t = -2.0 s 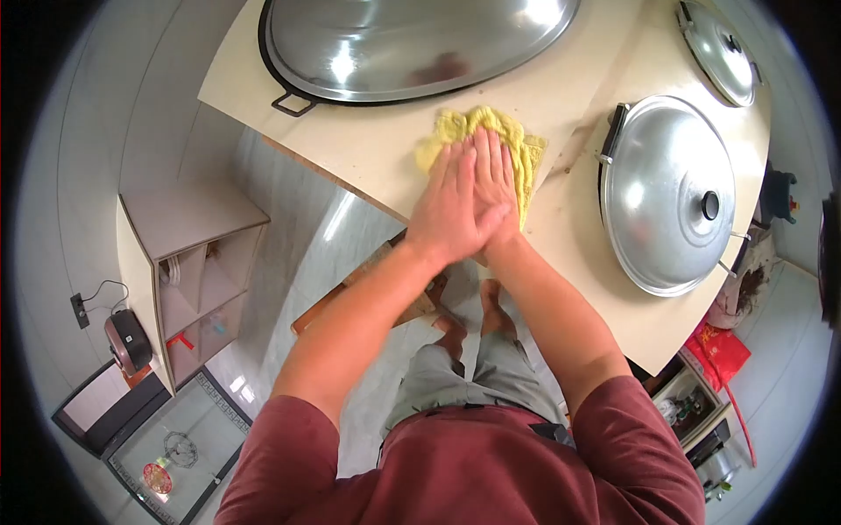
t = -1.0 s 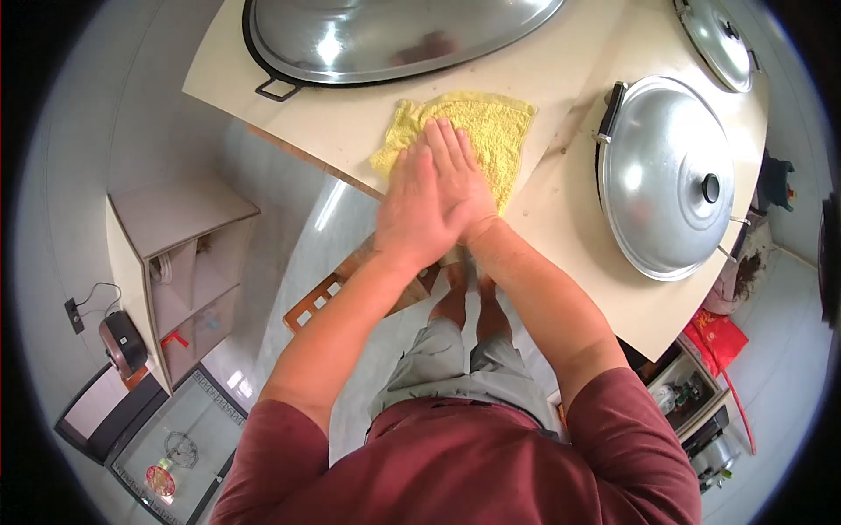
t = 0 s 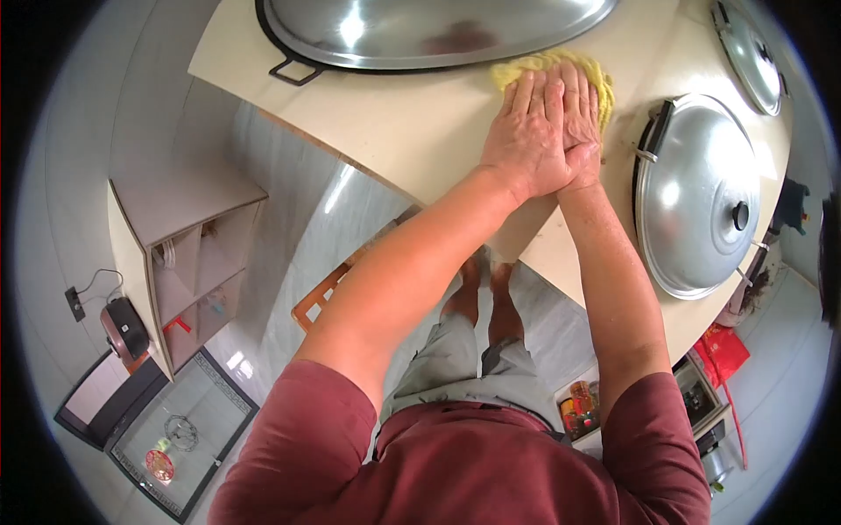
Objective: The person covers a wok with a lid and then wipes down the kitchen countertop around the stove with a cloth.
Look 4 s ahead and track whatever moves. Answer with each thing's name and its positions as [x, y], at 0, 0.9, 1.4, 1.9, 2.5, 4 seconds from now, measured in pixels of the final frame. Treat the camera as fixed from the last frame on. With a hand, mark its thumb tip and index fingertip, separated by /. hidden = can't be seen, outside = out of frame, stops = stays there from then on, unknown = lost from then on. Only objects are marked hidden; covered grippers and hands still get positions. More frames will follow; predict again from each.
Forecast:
yellow cleaning cloth: [557, 84] [542, 124] [526, 118] [394, 138] [365, 124] [343, 112]
left hand: [587, 146]/[548, 74] [559, 211]/[527, 133] [553, 191]/[515, 121] [419, 184]/[361, 146] [375, 159]/[324, 134] [362, 143]/[311, 119]
right hand: [523, 103]/[538, 66] [517, 143]/[531, 106] [503, 149]/[520, 106] [371, 173]/[358, 133] [340, 166]/[328, 131] [326, 150]/[313, 113]

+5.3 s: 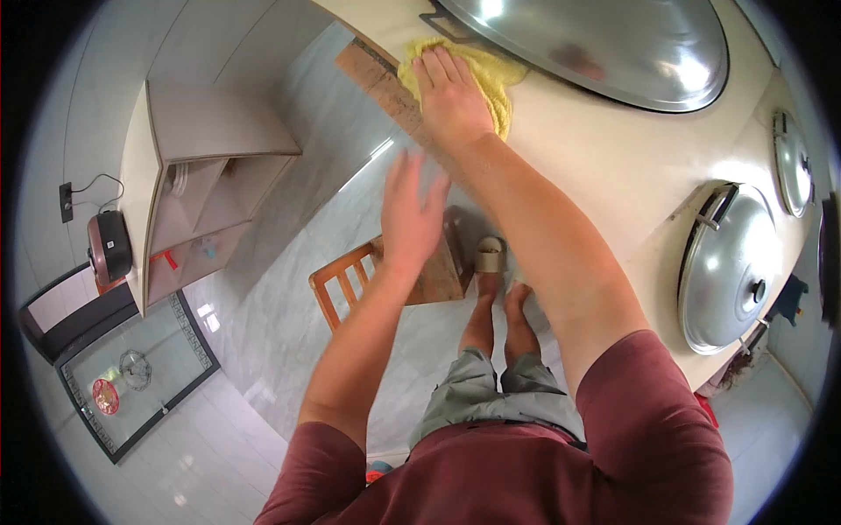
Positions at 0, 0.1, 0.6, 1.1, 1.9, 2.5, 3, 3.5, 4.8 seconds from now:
yellow cleaning cloth: [463, 76] [473, 85] [613, 167] [697, 145] [714, 135] [735, 107] [743, 83] [745, 83] [758, 98]
left hand: [445, 180]/[420, 156] [449, 220]/[434, 201] [571, 159]/[575, 138] [589, 163]/[607, 137] [588, 157]/[605, 136] [644, 188]/[664, 176] [693, 194]/[712, 167] stops
right hand: [426, 94]/[421, 60] [449, 113]/[442, 79] [601, 186]/[615, 144] [686, 141]/[708, 120] [710, 131]/[731, 124] [731, 98]/[745, 91] [743, 80]/[751, 65] [743, 86]/[745, 62] [756, 110]/[759, 94]

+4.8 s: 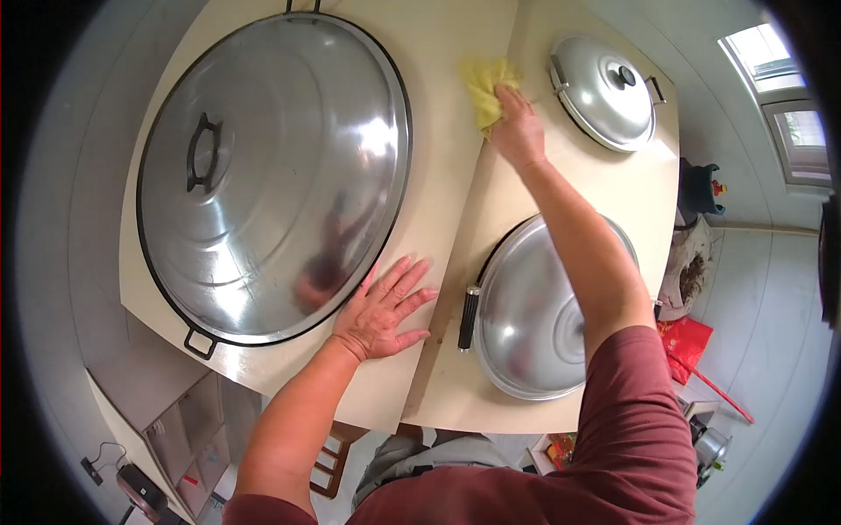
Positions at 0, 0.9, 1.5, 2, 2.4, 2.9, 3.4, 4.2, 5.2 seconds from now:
yellow cleaning cloth: [491, 92] [521, 123] [513, 97] [510, 101] [560, 154] [491, 176] [535, 137] [486, 212] [443, 329]
left hand: [425, 333]/[435, 289] [424, 333]/[435, 291] [425, 332]/[435, 291] [424, 331]/[435, 289] [421, 332]/[435, 290] [422, 332]/[437, 291] [421, 332]/[435, 292] [424, 333]/[435, 292] [412, 320]/[420, 284]
right hand: [494, 115]/[493, 83] [509, 153]/[510, 129] [496, 136]/[494, 118] [495, 138]/[496, 113] [566, 166]/[584, 157] [483, 210]/[481, 206] [528, 149]/[529, 137] [478, 223]/[486, 220] [427, 380]/[434, 373]

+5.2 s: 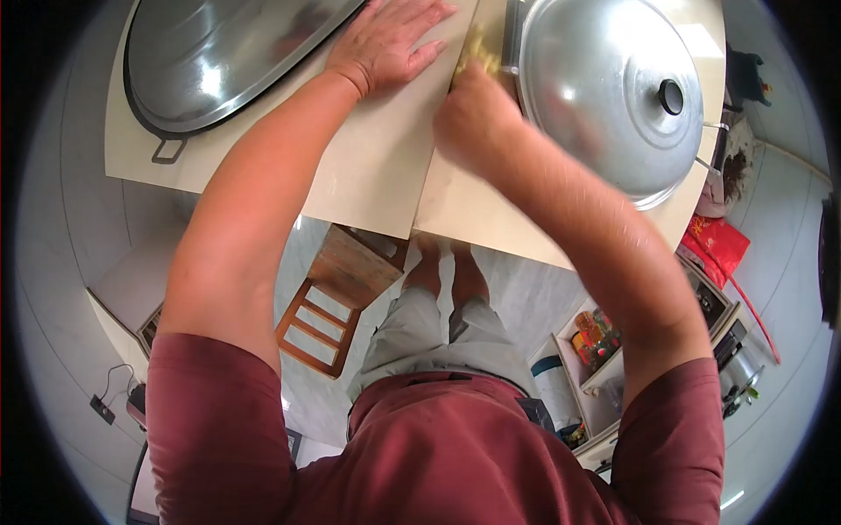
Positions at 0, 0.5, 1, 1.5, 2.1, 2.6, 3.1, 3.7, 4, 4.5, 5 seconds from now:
yellow cleaning cloth: [478, 59] [480, 64] [473, 91] [471, 100] [467, 138] [472, 96] [469, 129] [470, 120] [474, 96] [470, 120] [469, 183]
left hand: [436, 44]/[447, 2] [438, 49]/[447, 7] [441, 48]/[449, 7] [441, 46]/[449, 6] [439, 45]/[445, 4] [442, 45]/[448, 6] [440, 47]/[449, 6] [440, 45]/[448, 6] [441, 45]/[447, 5] [440, 45]/[446, 6] [408, 153]/[403, 111]
right hand: [457, 135]/[467, 133] [460, 108]/[470, 66] [462, 136]/[472, 92] [450, 143]/[455, 104] [447, 172]/[449, 136] [457, 130]/[459, 95] [462, 158]/[464, 120] [453, 147]/[456, 115] [456, 122]/[463, 96] [457, 139]/[461, 111] [439, 217]/[444, 184]

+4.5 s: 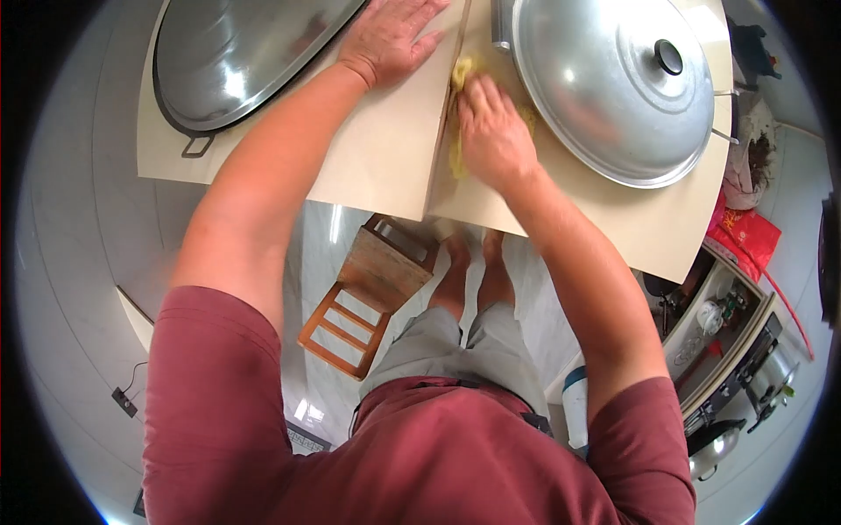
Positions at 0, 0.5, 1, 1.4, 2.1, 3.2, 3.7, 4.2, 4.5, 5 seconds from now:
yellow cleaning cloth: [476, 102] [479, 162] [509, 211] [557, 206] [553, 186] [477, 152] [473, 166] [526, 217] [473, 175] [453, 262]
left hand: [437, 34]/outside [414, 134]/[406, 93] stops
right hand: [464, 120]/[467, 95] [452, 198]/[455, 164] [520, 243]/[508, 226] [582, 215]/[564, 190] [530, 213]/[541, 174] [462, 194]/[447, 174] [448, 195]/[438, 169] [536, 196]/[529, 171] [474, 194]/[469, 170] [471, 262]/[463, 244]

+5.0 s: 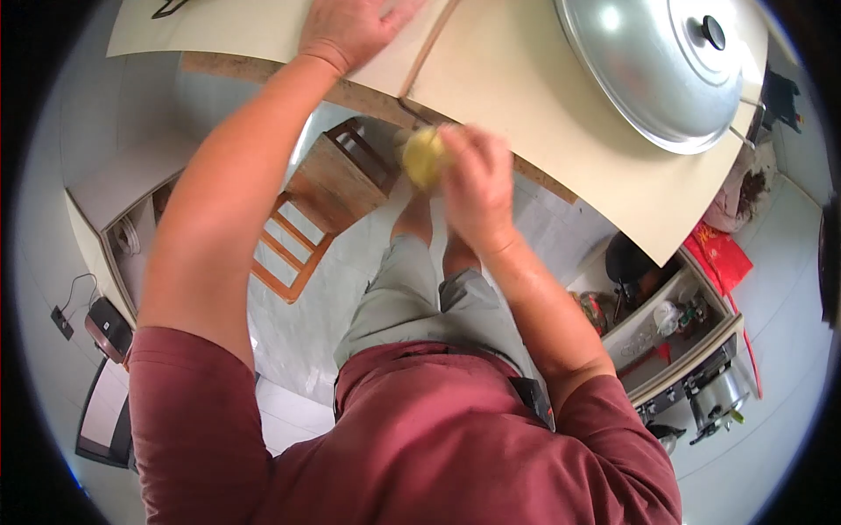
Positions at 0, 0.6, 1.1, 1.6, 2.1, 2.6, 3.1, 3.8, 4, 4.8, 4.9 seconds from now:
yellow cleaning cloth: [426, 155] [615, 208] [654, 218] [690, 229] [703, 178] [680, 248] [570, 294] [331, 295] [330, 253] [267, 275] [287, 305]
left hand: outside outside outside outside outside [411, 0]/outside [331, 368]/[320, 355] [311, 391]/[310, 382] [268, 387]/[268, 380] [180, 321]/[185, 316] [168, 316]/[173, 310]
right hand: [447, 162]/[445, 132] [621, 215]/[629, 198] [550, 132]/[554, 128] [689, 215]/[699, 222] [698, 192]/[708, 183] [671, 260]/[672, 259] [594, 290]/[579, 281] [315, 284]/[315, 278] [311, 233]/[311, 231] [257, 263]/[260, 256] [278, 288]/[281, 284]

